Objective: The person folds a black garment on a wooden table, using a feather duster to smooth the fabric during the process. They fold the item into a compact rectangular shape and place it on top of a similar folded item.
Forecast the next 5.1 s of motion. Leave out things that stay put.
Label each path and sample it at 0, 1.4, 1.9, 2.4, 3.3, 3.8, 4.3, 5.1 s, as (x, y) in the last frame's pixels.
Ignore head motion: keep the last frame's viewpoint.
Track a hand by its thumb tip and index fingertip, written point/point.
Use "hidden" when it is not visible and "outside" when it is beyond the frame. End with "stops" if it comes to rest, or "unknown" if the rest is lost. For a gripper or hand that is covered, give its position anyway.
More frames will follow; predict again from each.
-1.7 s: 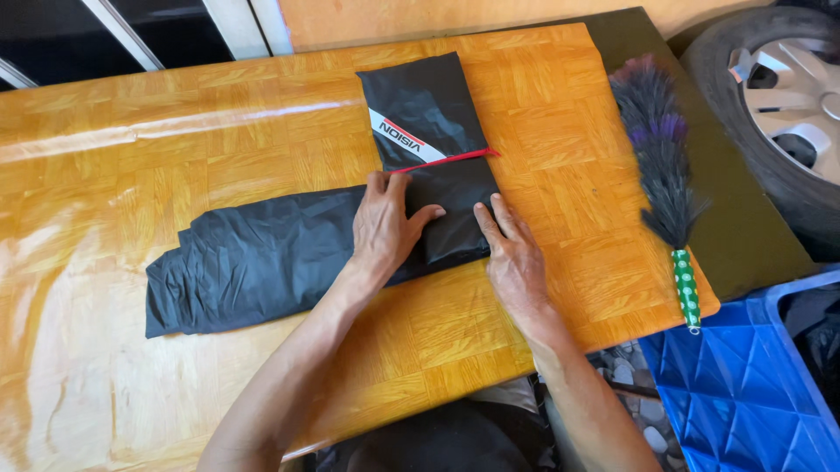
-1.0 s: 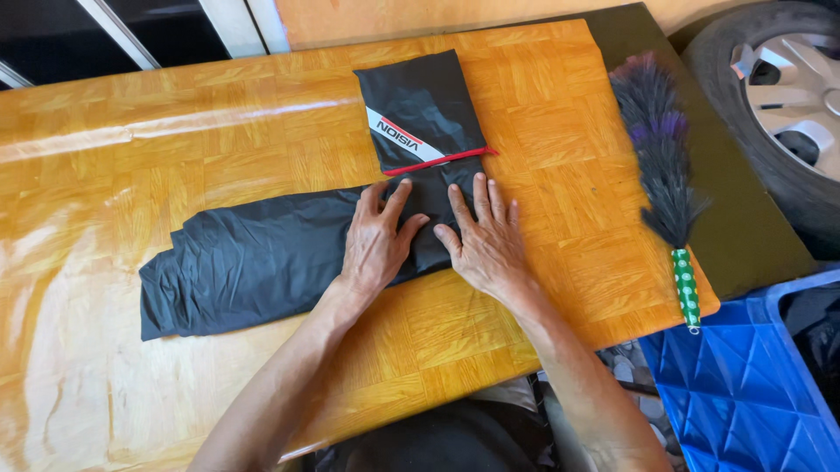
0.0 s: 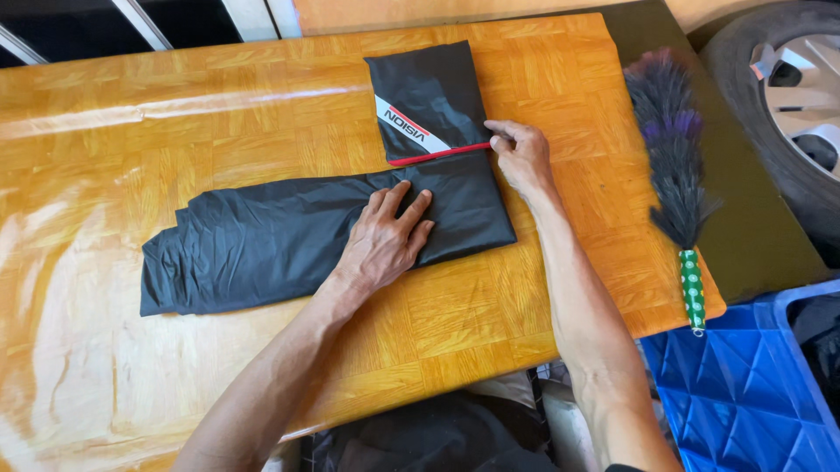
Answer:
left hand: (429, 223)/(427, 194) (431, 222)/(428, 190) (428, 225)/(426, 180) (428, 226)/(426, 181) (427, 228)/(424, 180) (426, 226)/(426, 182) (441, 253)/(428, 185) (442, 255)/(425, 185)
right hand: (492, 139)/(484, 122) (438, 201)/(465, 166) (430, 209)/(433, 170) (426, 209)/(430, 172) (423, 210)/(432, 172) (427, 210)/(432, 172) (435, 210)/(434, 171) (419, 215)/(425, 169)

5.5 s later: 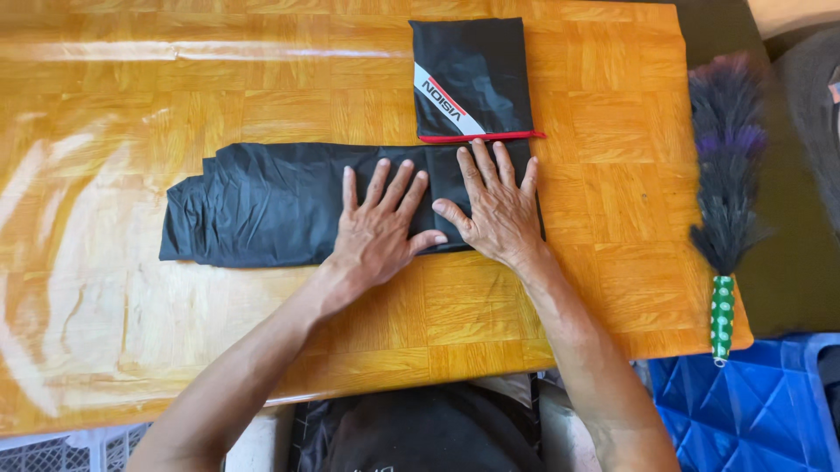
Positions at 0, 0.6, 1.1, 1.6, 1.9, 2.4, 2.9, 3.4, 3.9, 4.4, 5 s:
black garment: (348, 203) (357, 202) (347, 190) (382, 192) (408, 192) (418, 194) stops
left hand: (444, 238)/(424, 175) (280, 288)/(242, 279) (311, 184)/(264, 189) (306, 220)/(274, 158) (313, 225)/(337, 176) (333, 222)/(360, 186) (334, 236)/(366, 195) (407, 221)/(378, 201) (407, 226)/(437, 186) (406, 230)/(441, 190) (406, 232)/(442, 194)
right hand: (436, 206)/(461, 151) (436, 207)/(462, 152) (436, 201)/(463, 151) (433, 203)/(461, 155) (433, 203)/(462, 153) (436, 203)/(463, 153) (434, 202)/(463, 152) (437, 202)/(464, 153) (435, 203)/(462, 152) (435, 204)/(463, 155) (458, 189)/(499, 138)

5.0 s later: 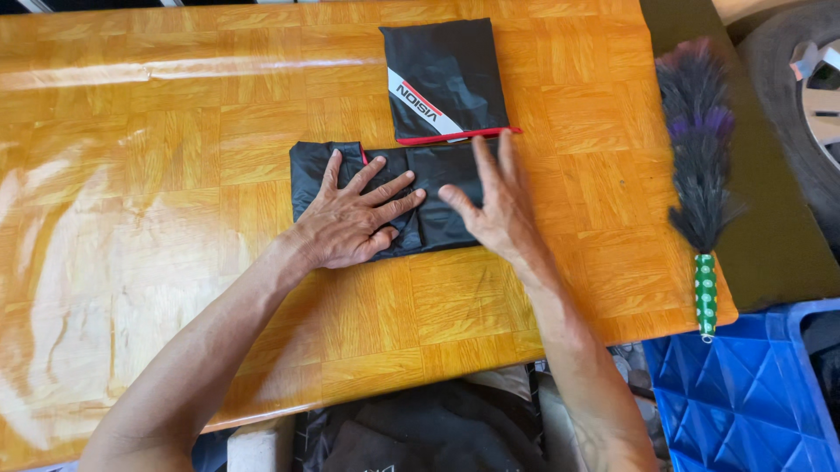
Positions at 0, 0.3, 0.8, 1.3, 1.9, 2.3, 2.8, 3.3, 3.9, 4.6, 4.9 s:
black garment: (407, 198) (414, 194) (426, 198) (402, 199) (397, 201) (419, 194) (424, 193) (398, 197) (385, 196) (375, 200) (374, 199)
left hand: (391, 235)/(424, 195) (396, 235)/(427, 195) (416, 243)/(440, 191) (419, 227)/(414, 168) (409, 225)/(419, 193) (407, 235)/(426, 204) (412, 233)/(430, 205) (407, 233)/(410, 178) (376, 199)/(351, 173) (382, 241)/(368, 200) (352, 227)/(366, 201)
right hand: (439, 188)/(475, 136) (532, 176)/(523, 169) (425, 239)/(465, 206) (440, 241)/(454, 239) (436, 239)/(455, 240) (460, 240)/(465, 237) (465, 237)/(472, 228) (441, 246)/(450, 228) (428, 244)/(413, 200) (412, 241)/(396, 213) (409, 244)/(390, 217)

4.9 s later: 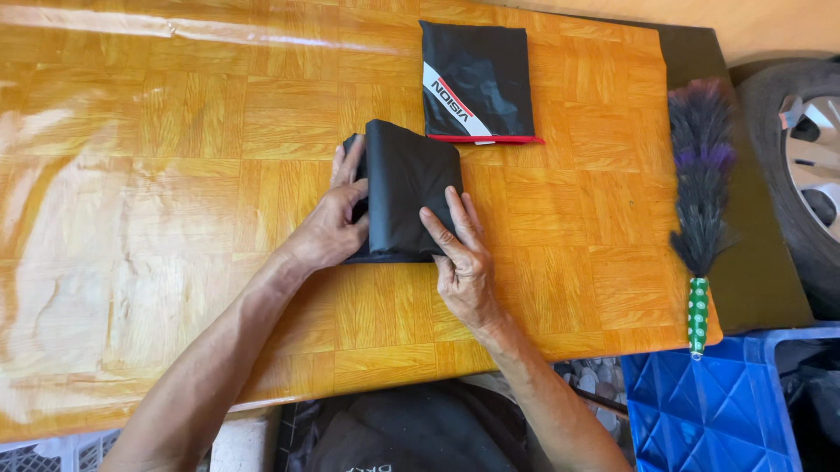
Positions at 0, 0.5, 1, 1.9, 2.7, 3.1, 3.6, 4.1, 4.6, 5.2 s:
black garment: (404, 193) (398, 196) (413, 196) (457, 230) (465, 234) (460, 230) (449, 262) (437, 244) (423, 227) (419, 222)
left hand: (377, 219)/(395, 194) (347, 170)/(362, 162) (390, 206)/(341, 154) (410, 248)/(420, 219) (411, 249)/(401, 243) (409, 243)/(412, 226) (415, 245)/(410, 222) (413, 233)/(396, 187) (409, 217)/(382, 160) (419, 239)/(400, 184)
right hand: (434, 242)/(421, 213) (428, 247)/(404, 221) (437, 246)/(484, 176) (458, 255)/(475, 217) (392, 271)/(431, 206) (396, 247)/(424, 228) (382, 178)/(414, 184) (448, 142)/(455, 166) (420, 193)/(428, 160) (441, 180)/(432, 165)

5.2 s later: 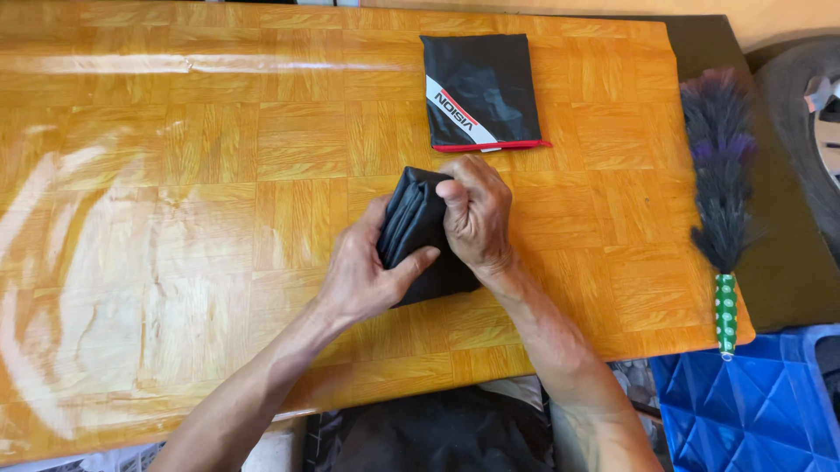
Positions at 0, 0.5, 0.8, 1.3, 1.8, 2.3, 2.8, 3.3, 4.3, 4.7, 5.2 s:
black garment: (430, 236) (432, 223) (469, 210) (449, 215) (398, 234) (396, 224) (410, 218) (404, 214) (425, 220) (434, 225) (440, 241)
left hand: (431, 253)/(410, 199) (435, 299)/(411, 178) (447, 274)/(424, 230) (431, 265)/(369, 180) (392, 191)/(374, 182) (402, 215)/(370, 167) (417, 262)/(389, 176) (382, 219)/(363, 169) (404, 253)/(374, 209) (402, 249)/(383, 222) (424, 262)/(396, 251)
right hand: (448, 195)/(440, 180) (458, 212)/(479, 176) (519, 211)/(516, 174) (503, 217)/(498, 186) (428, 172)/(436, 201) (428, 193)/(430, 214) (423, 221)/(406, 214) (416, 184)/(442, 148) (378, 260)/(416, 215) (363, 252)/(375, 221) (337, 251)/(389, 246)

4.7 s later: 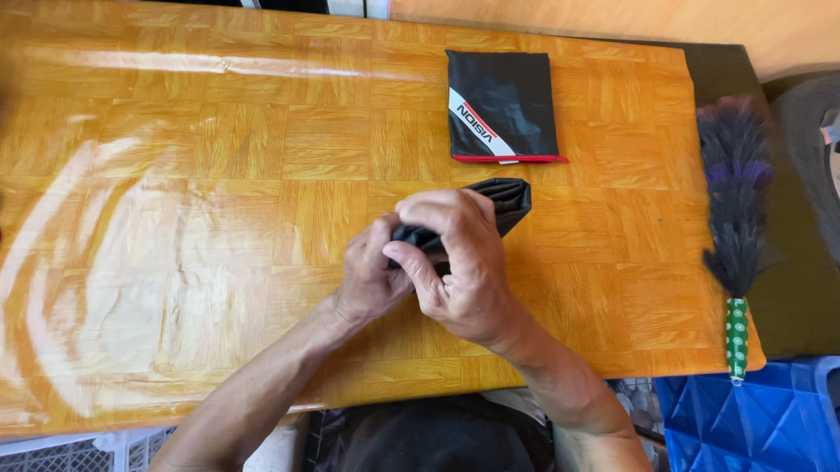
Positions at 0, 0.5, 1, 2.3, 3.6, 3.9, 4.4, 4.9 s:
black garment: (457, 226) (461, 242) (447, 240) (414, 241) (446, 244) (439, 244) (430, 246) (430, 237)
left hand: (422, 249)/(405, 222) (442, 263)/(415, 252) (431, 239)/(408, 219) (402, 199)/(394, 165) (420, 210)/(413, 166) (410, 210)/(400, 174) (407, 202)/(400, 167) (396, 202)/(353, 151)
right hand: (390, 245)/(404, 216) (365, 244)/(413, 242) (397, 242)/(412, 227) (408, 225)/(439, 191) (471, 177)/(487, 195) (434, 206)/(501, 150) (415, 207)/(431, 166) (389, 279)/(415, 204)

